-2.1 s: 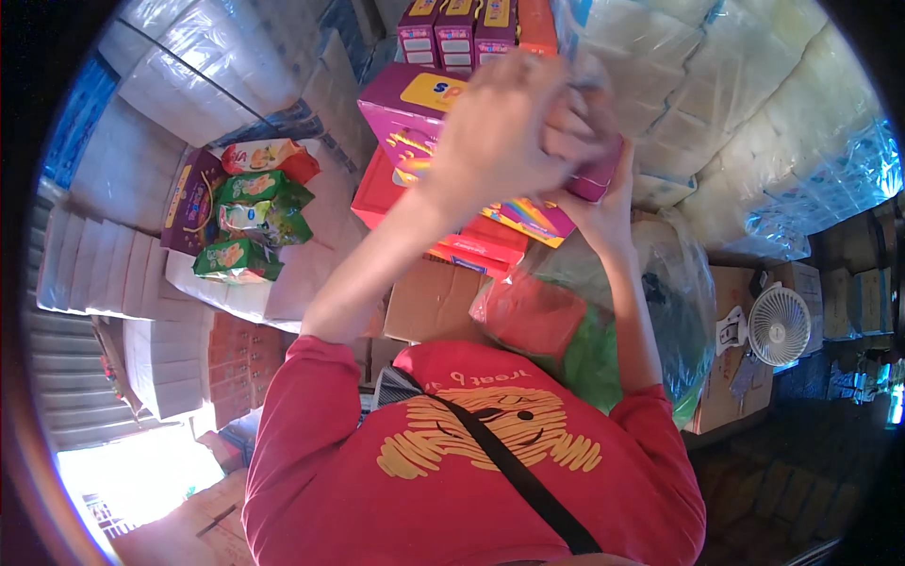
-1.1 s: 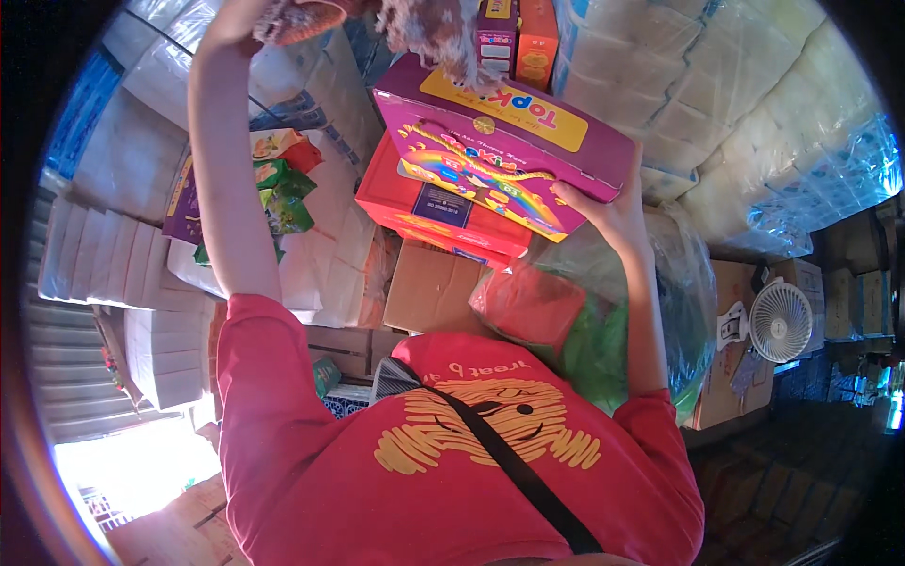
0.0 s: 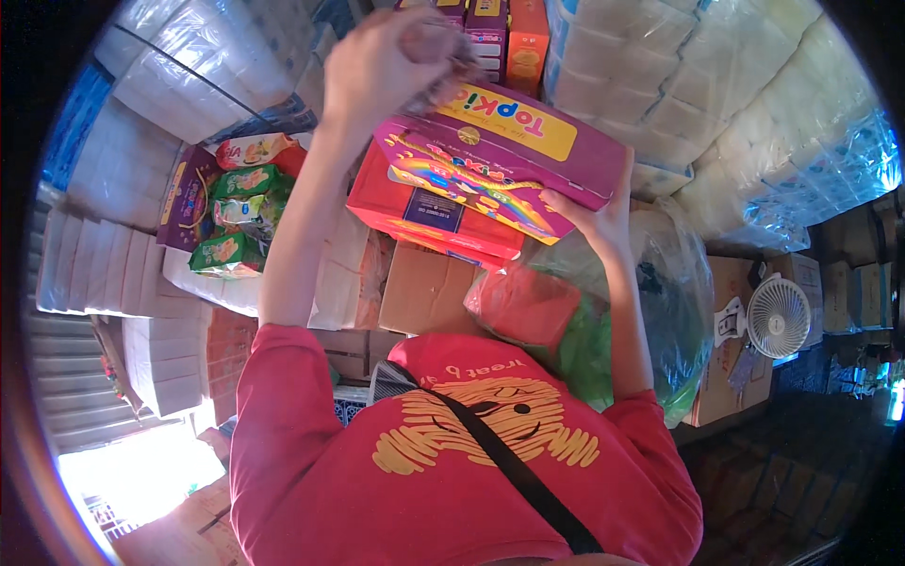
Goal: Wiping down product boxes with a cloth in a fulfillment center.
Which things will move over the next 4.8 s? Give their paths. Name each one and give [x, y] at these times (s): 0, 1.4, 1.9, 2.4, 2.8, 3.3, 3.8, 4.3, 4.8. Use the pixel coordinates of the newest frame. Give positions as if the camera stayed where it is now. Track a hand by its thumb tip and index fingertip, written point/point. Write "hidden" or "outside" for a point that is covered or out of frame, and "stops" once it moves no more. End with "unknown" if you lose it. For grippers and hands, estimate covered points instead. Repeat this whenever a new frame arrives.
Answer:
purple TopKids gift box with yellow rope handles: [495, 156] [474, 160] [461, 143] [458, 143] [476, 146] [461, 160] [474, 154] [485, 142] [496, 147]
crumpled pinkish-brown cloth: [436, 54] [540, 91] [420, 42] [359, 37] [421, 41] [550, 99] [538, 74] [382, 34] [395, 56]
left hand: [465, 67]/[464, 27] [525, 86]/[517, 39] [437, 60]/[415, 7] [389, 52]/[365, 25] [426, 50]/[404, 17] [537, 95]/[521, 53] [526, 80]/[520, 46] [401, 38]/[375, 15] [431, 57]/[389, 33]
right hand: [539, 190]/[590, 146] [476, 173]/[550, 122] [464, 174]/[532, 117] [488, 171]/[553, 117] [490, 170]/[553, 116] [493, 173]/[537, 108] [514, 165]/[564, 108] [546, 157]/[609, 108] [604, 122]/[586, 95]

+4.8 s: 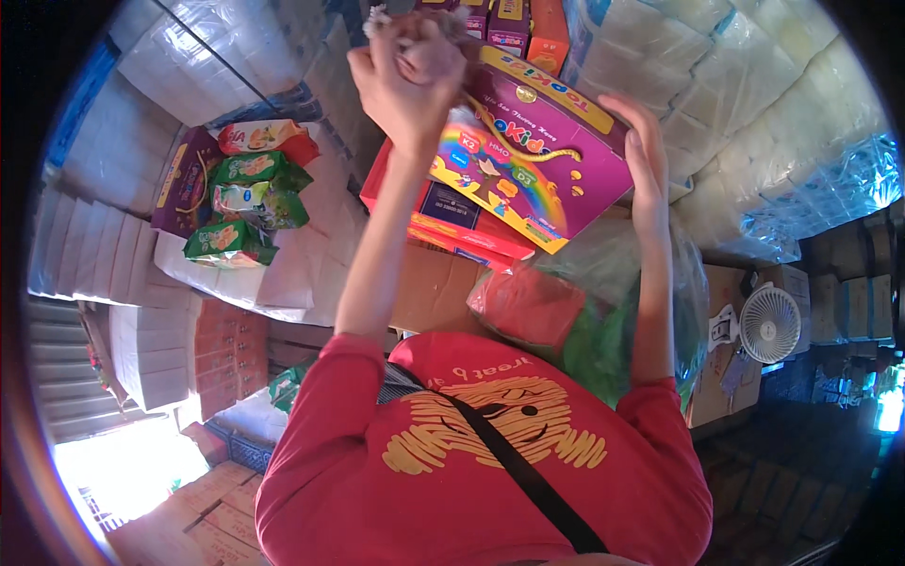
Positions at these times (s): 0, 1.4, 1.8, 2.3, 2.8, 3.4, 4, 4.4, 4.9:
purple TopKids gift box with yellow rope handles: [520, 149] [520, 147] [513, 144] [542, 159] [540, 156] [549, 159] [551, 155] [590, 135] [562, 126]
crumpled pinkish-brown cloth: [424, 50] [375, 90] [365, 68] [474, 76] [492, 73] [506, 88] [406, 99] [563, 22] [561, 165]
left hand: [460, 55]/[420, 26] [399, 83]/[362, 70] [393, 61]/[346, 46] [494, 82]/[453, 65] [530, 85]/[503, 60] [520, 123]/[499, 103] [431, 112]/[393, 92] [575, 32]/outside [550, 195]/[563, 173]
right hand: [627, 133]/[609, 106] [577, 142]/[594, 117] [576, 117]/[582, 92] [601, 86]/[599, 104] [601, 74]/[577, 74] [582, 78]/[567, 72] [583, 119]/[587, 88] [659, 129]/[656, 117] [620, 137]/[617, 120]

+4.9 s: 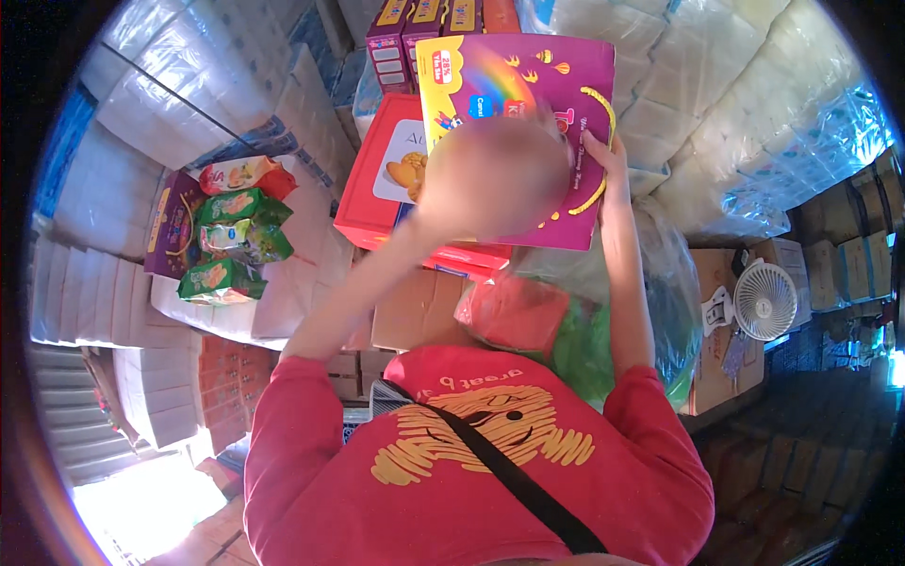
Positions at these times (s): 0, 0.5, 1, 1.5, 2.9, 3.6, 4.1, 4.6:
purple TopKids gift box with yellow rope handles: [520, 130] [520, 134] [523, 142] [518, 148] [497, 134] [489, 125] [479, 130] [507, 156]
crumpled pinkish-brown cloth: [520, 170] [483, 196] [499, 226] [444, 123] [539, 231] [536, 186] [495, 208] [496, 53]
left hand: [514, 201]/[523, 178] [472, 230]/[478, 208] [491, 242]/[496, 233] [450, 158]/[448, 148] [529, 255]/[543, 231] [525, 219]/[543, 196] [484, 227]/[497, 205] [488, 73]/[486, 40]
right hand: [580, 132]/[576, 116] [576, 132]/[578, 113] [574, 142]/[582, 115] [564, 148]/[578, 108] [584, 111]/[563, 102] [576, 121]/[566, 97] [567, 111]/[562, 92] [555, 139]/[573, 106]

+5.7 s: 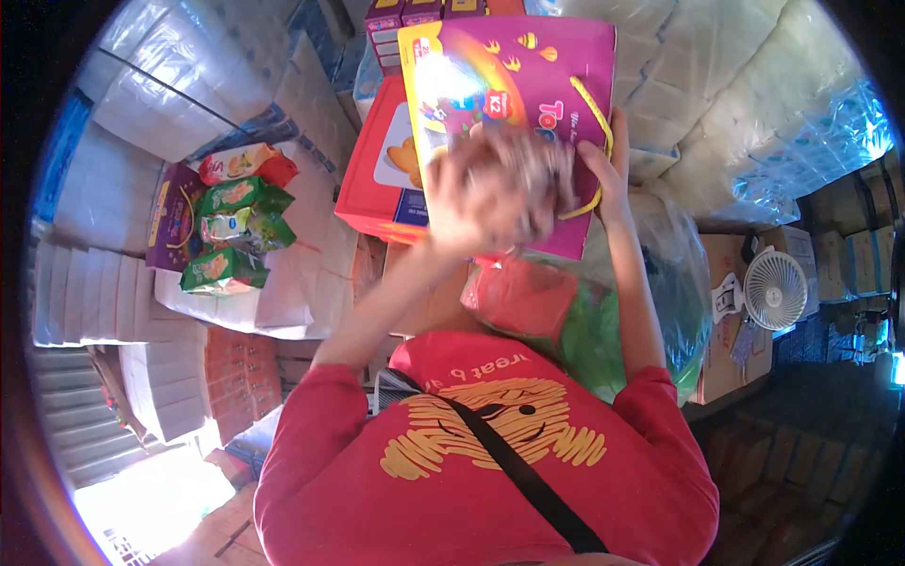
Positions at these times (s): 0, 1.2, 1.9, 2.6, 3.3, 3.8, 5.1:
purple TopKids gift box with yellow rope handles: [509, 120] [465, 133] [485, 106] [479, 133] [476, 134] [480, 151] [439, 112]
crumpled pinkish-brown cloth: [516, 181] [383, 182] [410, 95] [516, 27] [543, 30] [471, 63] [467, 39]
left hand: [517, 201]/[525, 177] [368, 167]/[359, 126] [422, 113]/[389, 63] [525, 30]/outside [546, 53]/outside [482, 49]/[507, 21] [401, 102]/[353, 37]
right hand: [574, 141]/[595, 97] [555, 168]/[569, 86] [519, 37]/[504, 21] outside [499, 28]/outside [468, 76]/[498, 25] [463, 57]/[468, 6]

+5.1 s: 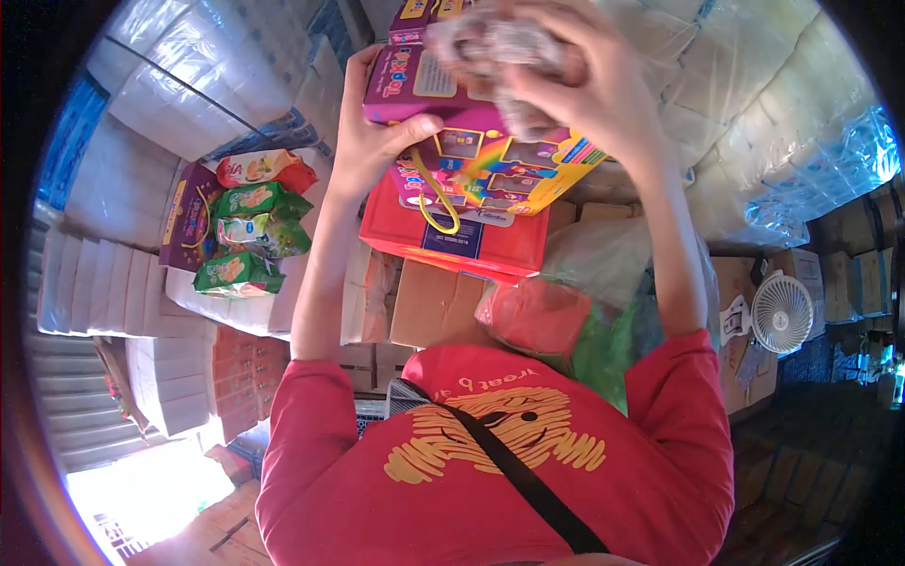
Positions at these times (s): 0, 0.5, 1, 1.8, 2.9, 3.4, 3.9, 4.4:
purple TopKids gift box with yellow rope handles: [474, 134] [527, 138] [472, 128] [464, 135] [503, 150] [493, 155] [492, 150] [461, 141]
crumpled pinkish-brown cloth: [506, 64] [357, 71] [665, 95] [532, 74] [376, 82] [420, 41] [626, 105] [604, 88]
left hand: [438, 122]/[390, 50] [424, 145]/[378, 73] [428, 112]/[373, 55] [439, 133]/[378, 64] [317, 112]/[358, 64] [366, 72]/[404, 36] [539, 106]/[510, 33] [555, 119]/[506, 24]
right hand: [503, 84]/[508, 29] [376, 95]/[370, 42] outside [532, 158]/[527, 15] [374, 138]/[373, 57] [408, 81]/[419, 13] [622, 111]/[632, 82] [602, 88]/[603, 60]

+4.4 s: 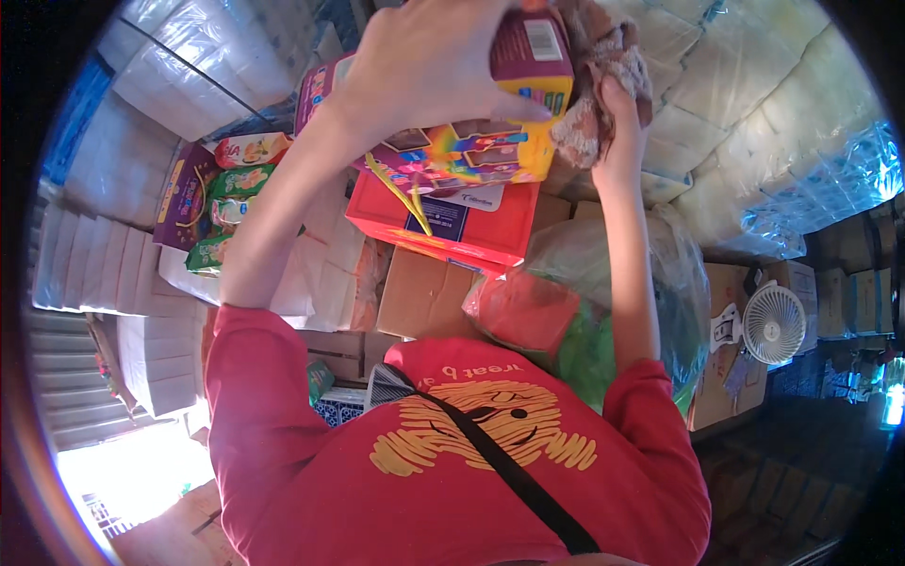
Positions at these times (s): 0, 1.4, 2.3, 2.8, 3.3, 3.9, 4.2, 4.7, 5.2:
purple TopKids gift box with yellow rope handles: [452, 127] [491, 130] [514, 110] [547, 119] [556, 124] [512, 123] [508, 133] [603, 150] [494, 136]
crumpled pinkish-brown cloth: [601, 82] [637, 108] [621, 78] [632, 85] [646, 102] [618, 91] [616, 87] [464, 53] [546, 49]
left hand: [546, 107]/[503, 12] [435, 151]/[395, 45] [526, 124]/[486, 7] [586, 141]/[546, 22] [590, 159]/[565, 35] [509, 155]/[461, 40] [496, 174]/[439, 59] [444, 187]/[440, 93] [519, 172]/[485, 55]
right hand: [598, 81]/[602, 54] [629, 116]/[645, 98] [600, 83]/[641, 73] [624, 91]/[630, 69] [631, 113]/[656, 94] [608, 100]/[630, 81] [606, 100]/[638, 74] [461, 128]/[502, 28] [523, 96]/[533, 56]

